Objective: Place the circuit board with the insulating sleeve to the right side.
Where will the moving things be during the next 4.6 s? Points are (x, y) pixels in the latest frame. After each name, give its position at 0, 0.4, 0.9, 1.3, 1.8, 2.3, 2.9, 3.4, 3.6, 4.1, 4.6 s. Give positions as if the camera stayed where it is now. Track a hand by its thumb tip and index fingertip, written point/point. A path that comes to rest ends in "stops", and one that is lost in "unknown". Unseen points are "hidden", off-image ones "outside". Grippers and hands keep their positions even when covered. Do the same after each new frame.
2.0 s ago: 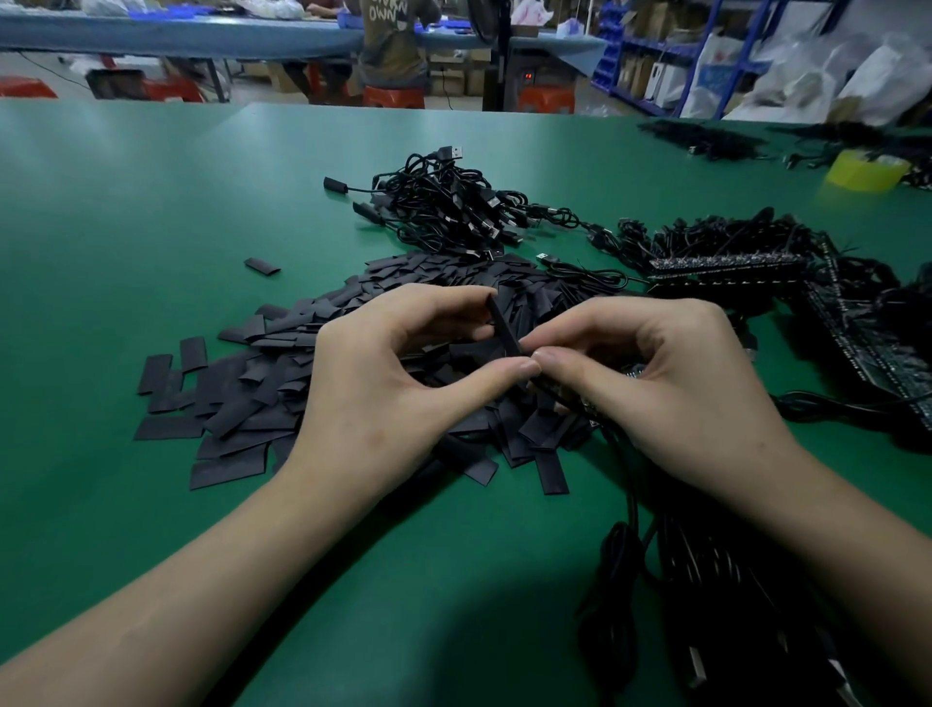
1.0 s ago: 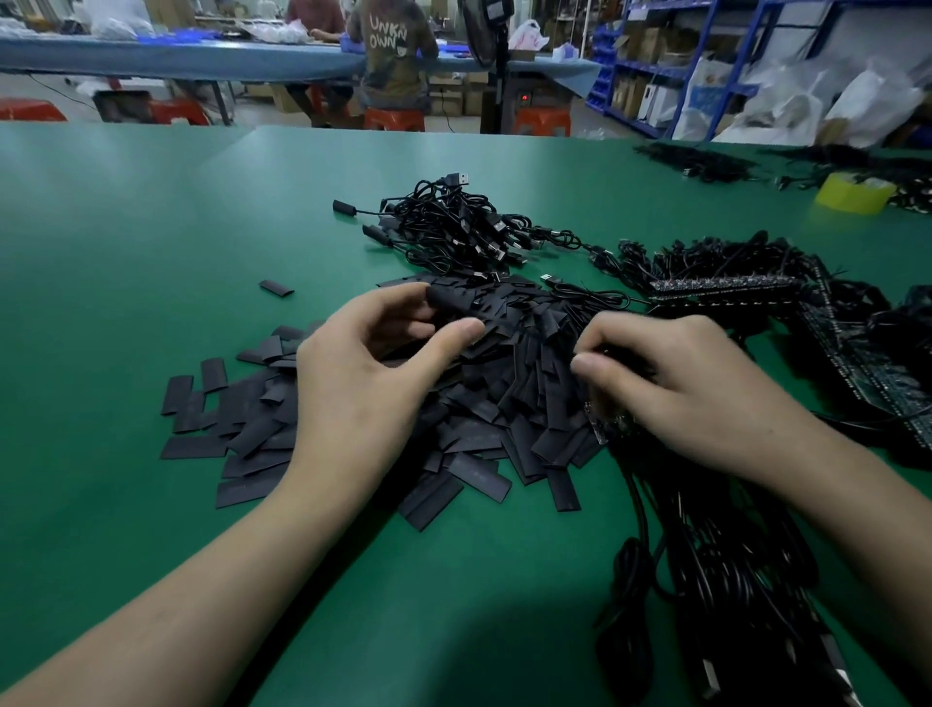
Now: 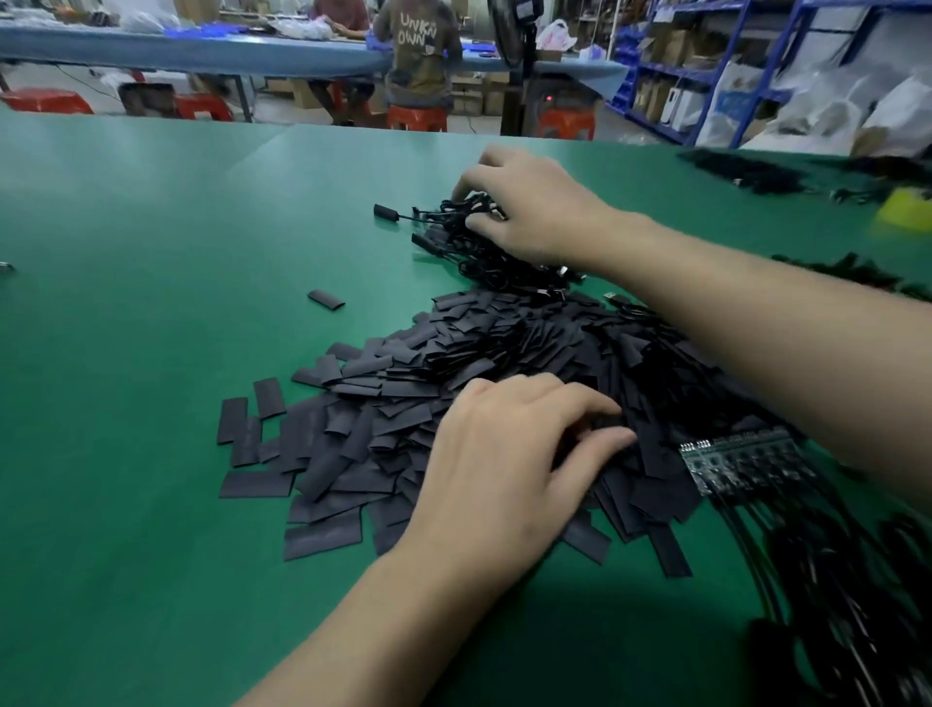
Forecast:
panel of green circuit boards with cables: (746, 464) (746, 464) (717, 444) (702, 456) (711, 468) (729, 470) (798, 468) (851, 467) stops
small green circuit board with black USB cable: hidden hidden hidden hidden hidden (693, 476) (645, 397) (635, 418) (636, 420) (663, 402) (690, 378)
flat black insulating sleeve: hidden hidden hidden hidden hidden hidden hidden hidden (581, 485) (626, 453) (608, 418)
left hand: (631, 422)/(619, 410) (609, 417)/(610, 418) (706, 475)/(671, 478) (693, 477)/(672, 487) (697, 486)/(698, 509) (722, 494)/(704, 513) (664, 435)/(638, 409) (623, 509)/(591, 472) (613, 503)/(588, 473) (629, 449)/(635, 446) (620, 426)/(618, 395)
right hand: (468, 218)/(462, 197) (690, 456)/(693, 443) (673, 453)/(678, 434) (662, 454)/(670, 457) (699, 473)/(693, 471) (721, 479)/(721, 486) (636, 436)/(636, 475) (645, 432)/(666, 488) (636, 450)/(659, 487) (644, 450)/(634, 470) (706, 372)/(722, 452)

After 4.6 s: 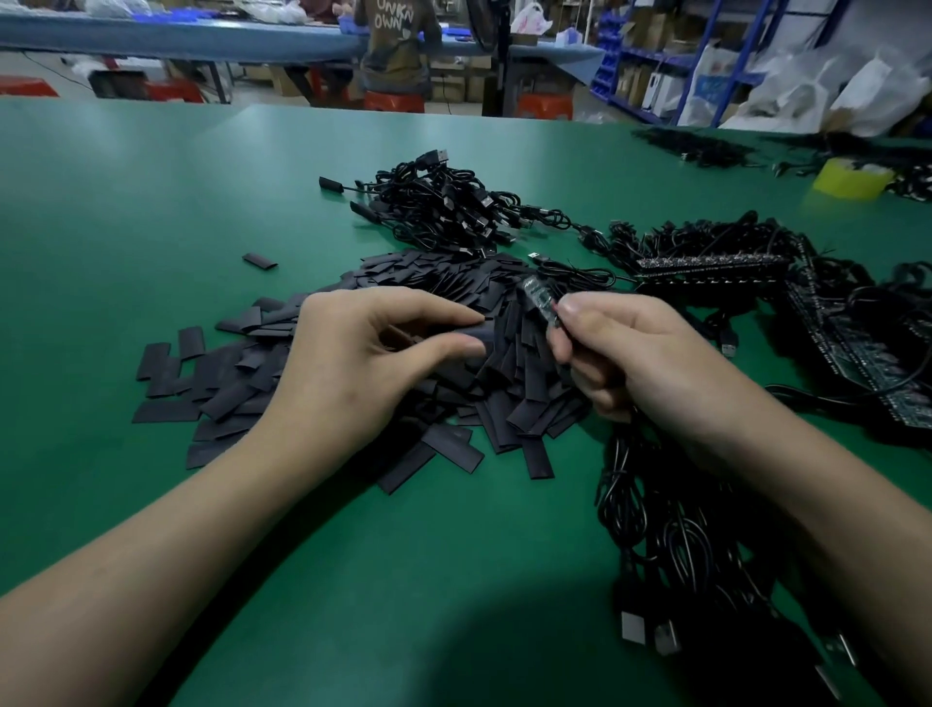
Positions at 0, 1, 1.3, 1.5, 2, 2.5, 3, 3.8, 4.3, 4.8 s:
small green circuit board with black USB cable: (540, 299) (522, 381) (518, 391) (519, 390) (501, 366) (491, 365) (506, 357) (499, 334) (497, 323) (506, 341)
flat black insulating sleeve: (472, 337) (483, 376) (482, 385) (493, 392) (489, 366) (486, 365) (494, 355) (499, 334) (497, 323) (506, 341)
left hand: (481, 343)/(480, 317) (486, 386)/(489, 351) (488, 397)/(496, 367) (499, 409)/(504, 372) (499, 377)/(504, 349) (498, 374)/(502, 350) (497, 357)/(504, 329) (519, 360)/(494, 316) (507, 348)/(480, 288) (522, 384)/(504, 320)
right hand: (558, 295)/(564, 361) (532, 364)/(577, 415) (523, 376)/(572, 419) (523, 375)/(569, 421) (528, 359)/(536, 361) (524, 369)/(523, 362) (536, 368)/(512, 368) (527, 367)/(512, 350) (527, 358)/(524, 358) (530, 370)/(525, 370)

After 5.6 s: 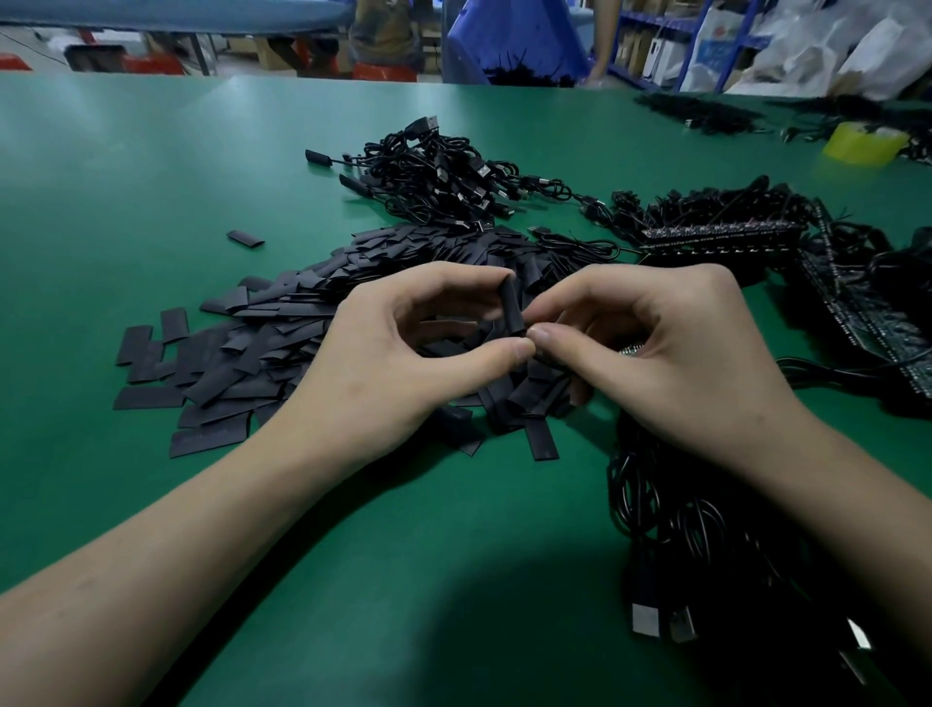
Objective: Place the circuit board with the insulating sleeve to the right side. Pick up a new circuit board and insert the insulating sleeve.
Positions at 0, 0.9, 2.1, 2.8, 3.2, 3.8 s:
small green circuit board with black USB cable: (511, 305) (491, 291) (462, 275) (475, 11) (351, 117) hidden
flat black insulating sleeve: (511, 305) (491, 291) (462, 275) (475, 11) (351, 117) hidden
left hand: (528, 349)/(513, 277) (490, 343)/(482, 267) (482, 313)/(449, 263) (451, 307)/(466, 285) (465, 328)/(482, 323) (469, 331)/(487, 324)
right hand: (536, 333)/(531, 326) (548, 350)/(535, 358) (525, 349)/(525, 361) (581, 94)/(564, 113) (371, 78)/(391, 84) (550, 292)/(545, 289)

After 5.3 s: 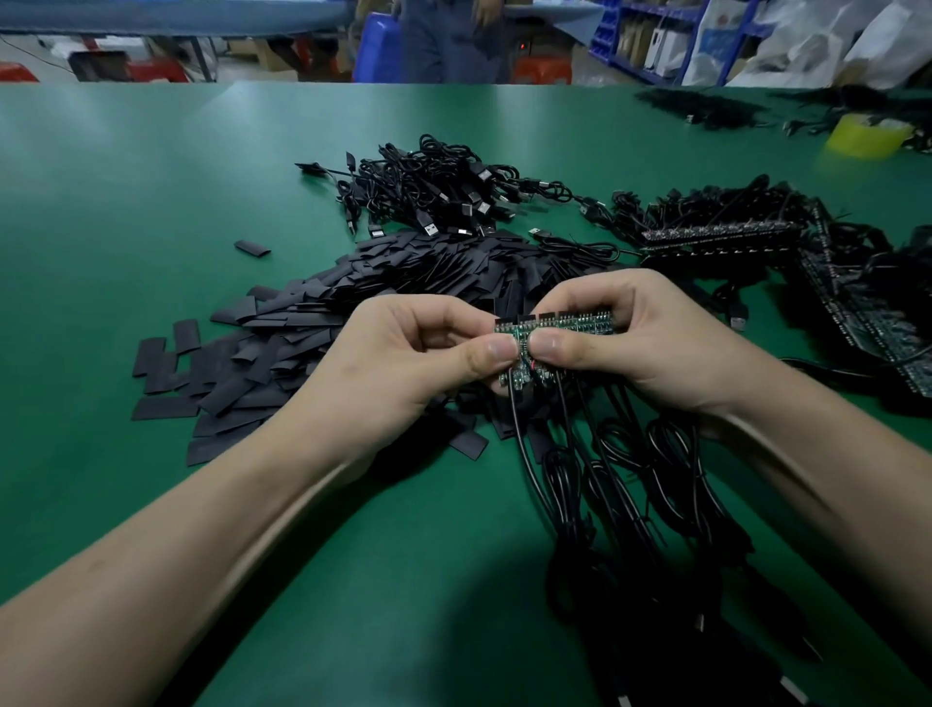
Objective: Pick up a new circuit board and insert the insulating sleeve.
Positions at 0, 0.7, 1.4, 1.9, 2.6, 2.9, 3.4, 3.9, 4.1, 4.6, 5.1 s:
panel of green circuit boards with cables: (561, 341) (688, 362) stops
small green circuit board with black USB cable: (511, 350) (480, 306) (680, 27) (498, 299) (508, 297) (508, 300) (510, 300) (507, 317) (505, 315) (506, 319) (509, 331)
flat black insulating sleeve: hidden hidden hidden (474, 335) (488, 328) (493, 333) (496, 333) (497, 352) (494, 349) (466, 320) (475, 334)
left hand: (513, 354)/(517, 354) (484, 308)/(475, 302) (465, 370)/(475, 356) (462, 335)/(468, 335) (492, 344)/(485, 304) (498, 352)/(497, 314) (497, 351)/(500, 313) (500, 358)/(498, 325) (499, 354)/(494, 325) (476, 329)/(473, 302) (484, 348)/(472, 311)
right hand: (531, 347)/(525, 347) (651, 316)/(632, 304) (713, 43)/(678, 140) (491, 321)/(511, 348) (511, 323)/(502, 345) (512, 330)/(496, 342) (518, 333)/(495, 344) (513, 352)/(515, 368) (507, 346)/(517, 367) (527, 304)/(544, 364) (528, 319)/(543, 373)

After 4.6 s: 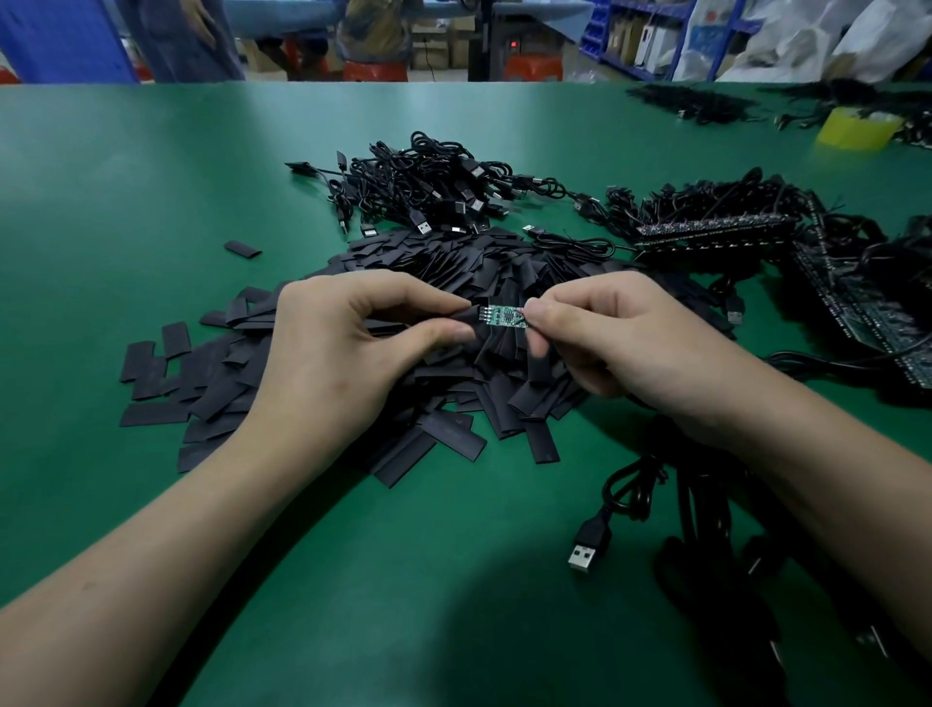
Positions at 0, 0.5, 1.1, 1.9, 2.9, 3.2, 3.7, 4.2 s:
small green circuit board with black USB cable: (502, 316) (506, 328) (496, 351) (485, 334) (493, 337) (475, 301) (482, 290) (487, 290)
flat black insulating sleeve: (462, 318) (471, 333) (488, 352) (481, 334) (493, 337) (475, 301) (482, 290) (487, 290)
left hand: (472, 327)/(469, 300) (481, 346)/(468, 309) (495, 361)/(488, 330) (491, 341)/(487, 311) (494, 338)/(491, 311) (490, 320)/(456, 267) (499, 320)/(460, 250) (487, 326)/(463, 248)
right hand: (524, 300)/(542, 362) (525, 316)/(541, 370) (507, 342)/(511, 380) (514, 337)/(518, 320) (527, 336)/(505, 349) (521, 330)/(511, 333) (515, 326)/(509, 331) (513, 333)/(506, 331)

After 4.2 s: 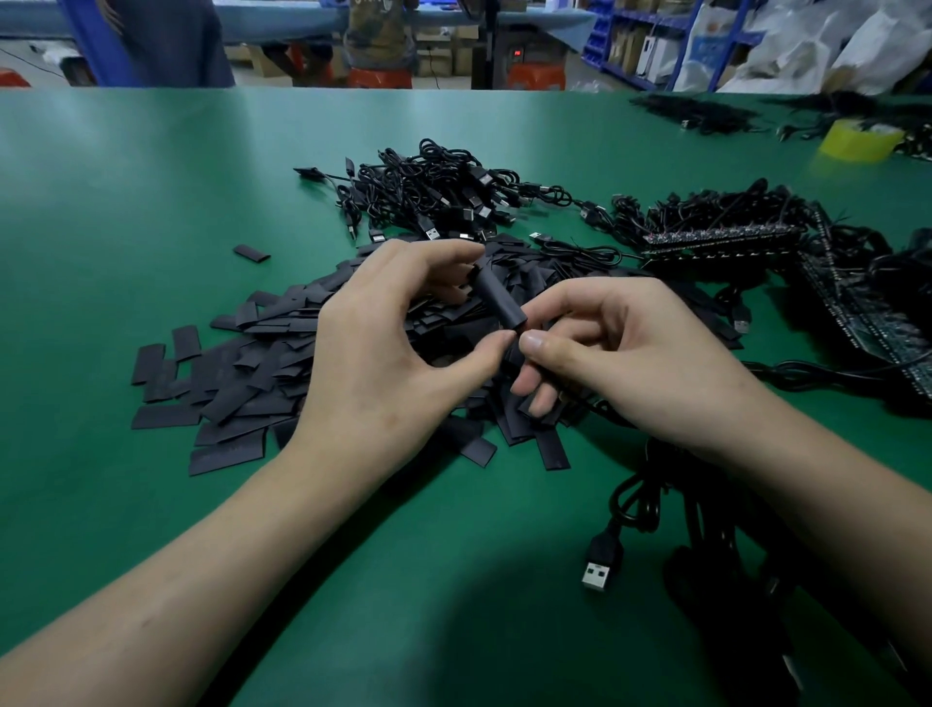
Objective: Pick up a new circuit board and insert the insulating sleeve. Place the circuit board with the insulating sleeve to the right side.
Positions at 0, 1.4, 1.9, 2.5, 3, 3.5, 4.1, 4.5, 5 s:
panel of green circuit boards with cables: (693, 372) (693, 372) (693, 372) (693, 372) (693, 372) (693, 372) (693, 372) (652, 340) (549, 344)
small green circuit board with black USB cable: (499, 297) (532, 333) (540, 341) (475, 288) (486, 160) hidden hidden hidden hidden
flat black insulating sleeve: (499, 297) (532, 333) (540, 341) (475, 288) (486, 160) hidden hidden hidden hidden
left hand: (499, 333)/(477, 255) (544, 367)/(526, 258) (551, 372)/(536, 260) (502, 315)/(470, 247) (467, 298)/(421, 221) (491, 338)/(487, 295) (498, 342)/(496, 308) (511, 345)/(514, 300) (511, 344)/(511, 359)
right hand: (524, 340)/(518, 338) (540, 330)/(502, 349) (541, 340)/(521, 354) (535, 361)/(533, 401) (561, 123)/(580, 164) (399, 166)/(406, 143) (640, 359)/(655, 347) (617, 340)/(641, 330) (520, 344)/(515, 342)

